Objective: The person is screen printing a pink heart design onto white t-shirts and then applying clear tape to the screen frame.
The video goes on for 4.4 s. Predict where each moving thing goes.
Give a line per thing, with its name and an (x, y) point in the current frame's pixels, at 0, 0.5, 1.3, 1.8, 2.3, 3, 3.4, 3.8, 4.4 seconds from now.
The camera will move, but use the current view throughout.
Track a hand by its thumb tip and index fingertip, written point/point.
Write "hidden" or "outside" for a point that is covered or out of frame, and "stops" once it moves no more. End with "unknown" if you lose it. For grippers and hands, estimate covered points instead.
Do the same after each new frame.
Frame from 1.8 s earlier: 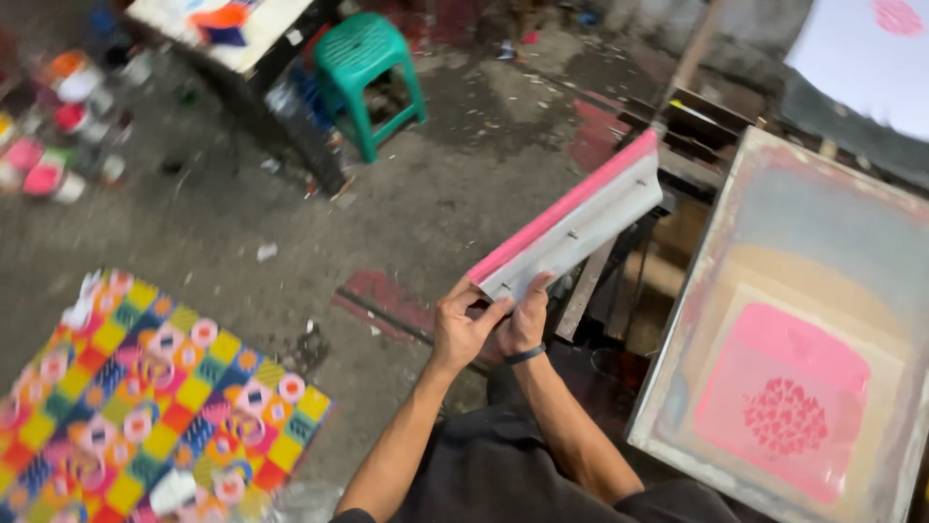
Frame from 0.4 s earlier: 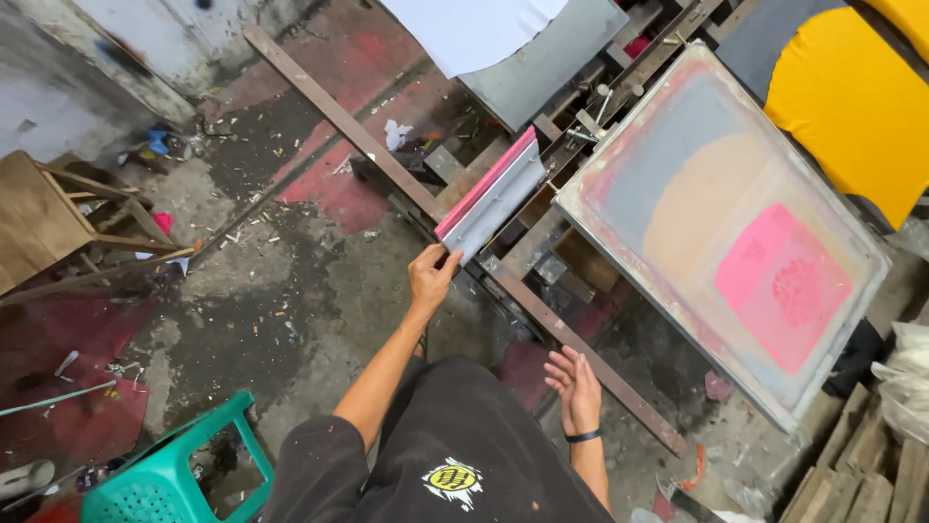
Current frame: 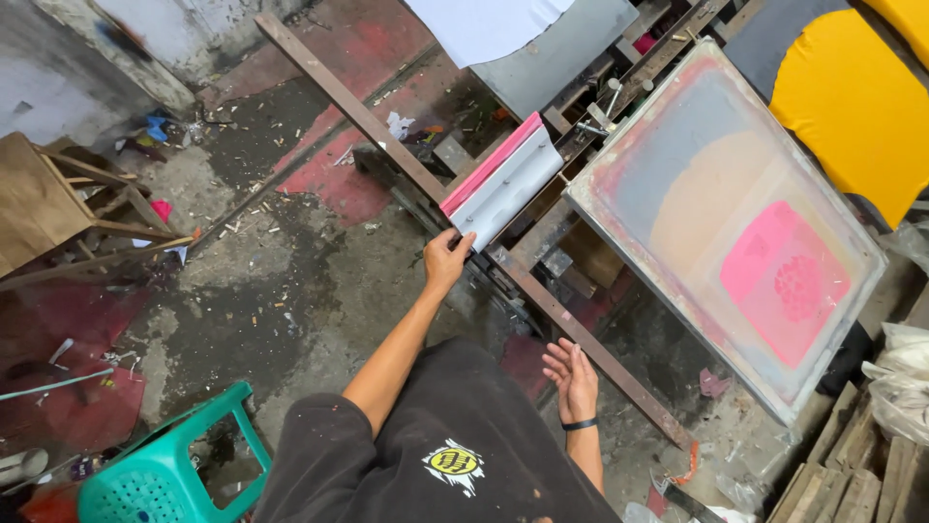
left hand: (472, 234)/(463, 243) (479, 239)/(458, 234) outside outside outside outside outside outside outside
right hand: (577, 344)/(562, 338) (563, 341)/(552, 332) outside outside outside outside outside outside outside

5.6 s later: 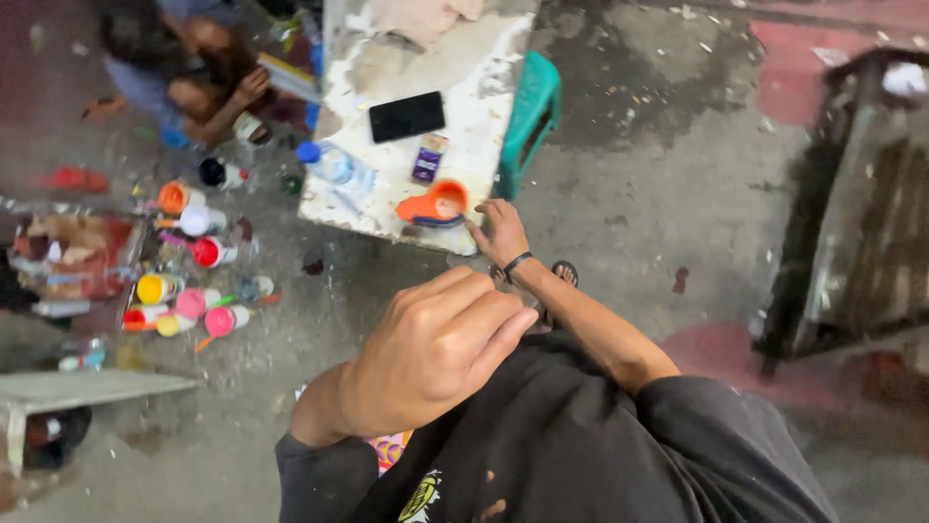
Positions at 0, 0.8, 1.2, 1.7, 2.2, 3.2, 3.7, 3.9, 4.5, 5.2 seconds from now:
strip of clear tape: (505, 283) outside outside outside outside outside outside outside outside outside
left hand: (531, 312)/(502, 331) outside outside outside outside outside outside outside outside outside
right hand: (472, 221)/(479, 212) outside outside outside outside outside outside outside outside outside

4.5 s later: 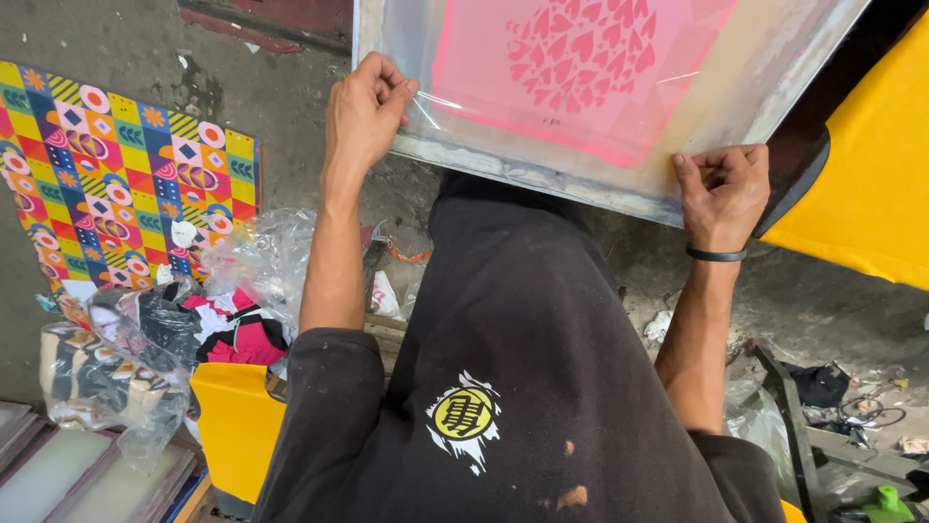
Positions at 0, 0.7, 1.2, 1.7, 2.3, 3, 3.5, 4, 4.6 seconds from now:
left hand: (412, 83)/(399, 94) (415, 99)/(350, 58) (503, 186)/(470, 93) (511, 177)/(469, 95) (394, 162)/(327, 98) outside outside outside outside
right hand: (678, 153)/(700, 169) (663, 161)/(784, 86) (487, 197)/(508, 130) (542, 205)/(605, 140) (592, 190)/(677, 150) outside outside outside outside

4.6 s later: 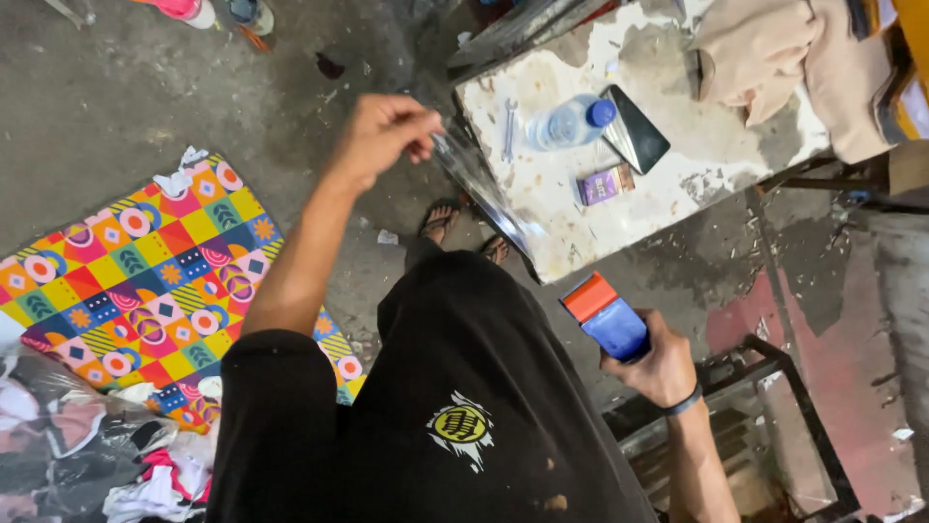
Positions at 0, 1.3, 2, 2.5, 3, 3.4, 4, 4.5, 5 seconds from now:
orange and blue tape dispenser: (607, 317) (572, 245) (596, 271) stops
strip of clear tape: (491, 196) (691, 434) outside outside outside outside outside outside outside
left hand: (441, 122)/(442, 131) (688, 463)/(674, 451) outside outside outside outside outside outside outside
right hand: (611, 354)/(631, 314) (588, 262)/(584, 250) outside outside outside outside outside outside outside

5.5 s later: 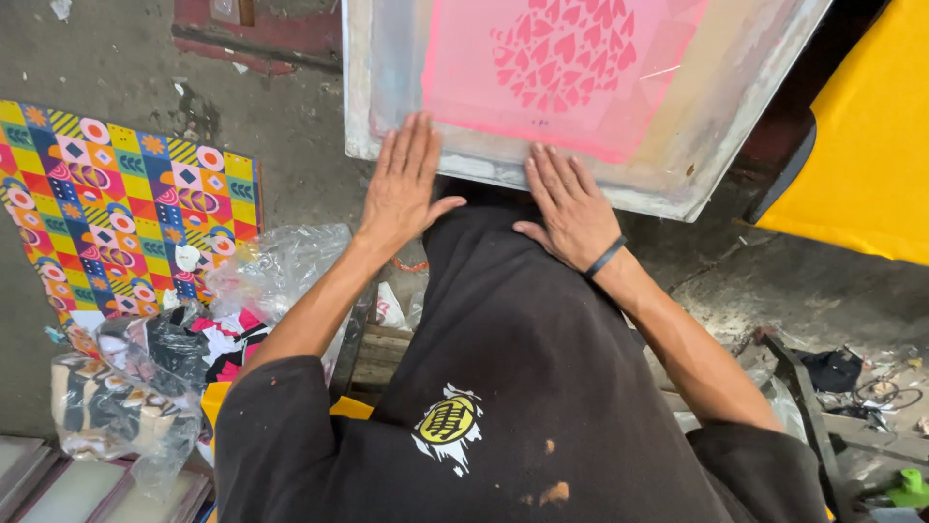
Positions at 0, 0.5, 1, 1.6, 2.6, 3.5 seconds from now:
screen printing frame with pink heart design: (566, 80) (566, 80) (566, 80) outside hidden outside
left hand: (471, 203)/(441, 134) (468, 197)/(482, 122) (480, 206)/(456, 120) (436, 184)/(350, 80) (277, 307)/(22, 251) outside
right hand: (512, 228)/(526, 164) (494, 205)/(529, 139) (528, 218)/(609, 147) (652, 173)/(756, 133) (676, 200)/(692, 151) outside

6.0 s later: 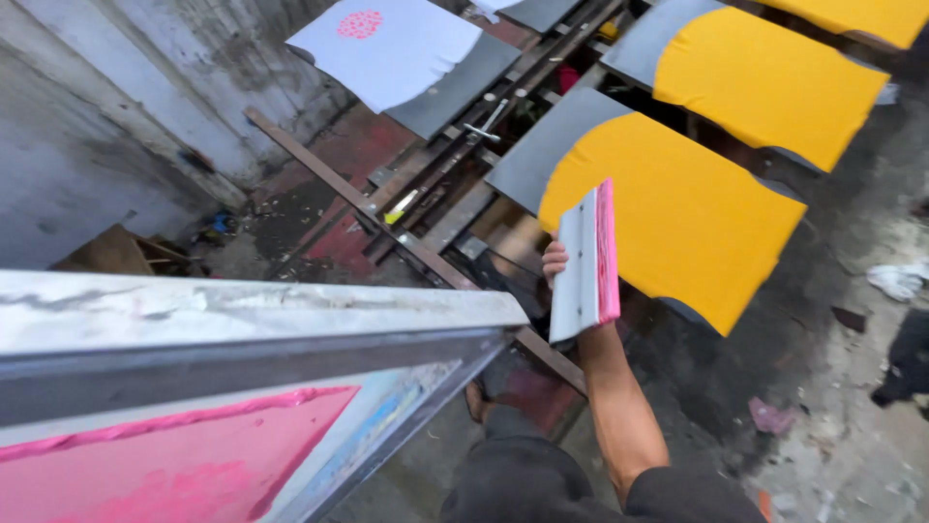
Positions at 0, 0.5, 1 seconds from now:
squeegee with pink ink: (585, 261) (906, 476) outside
right hand: (587, 233)/(577, 238) (820, 424)/(800, 412) outside

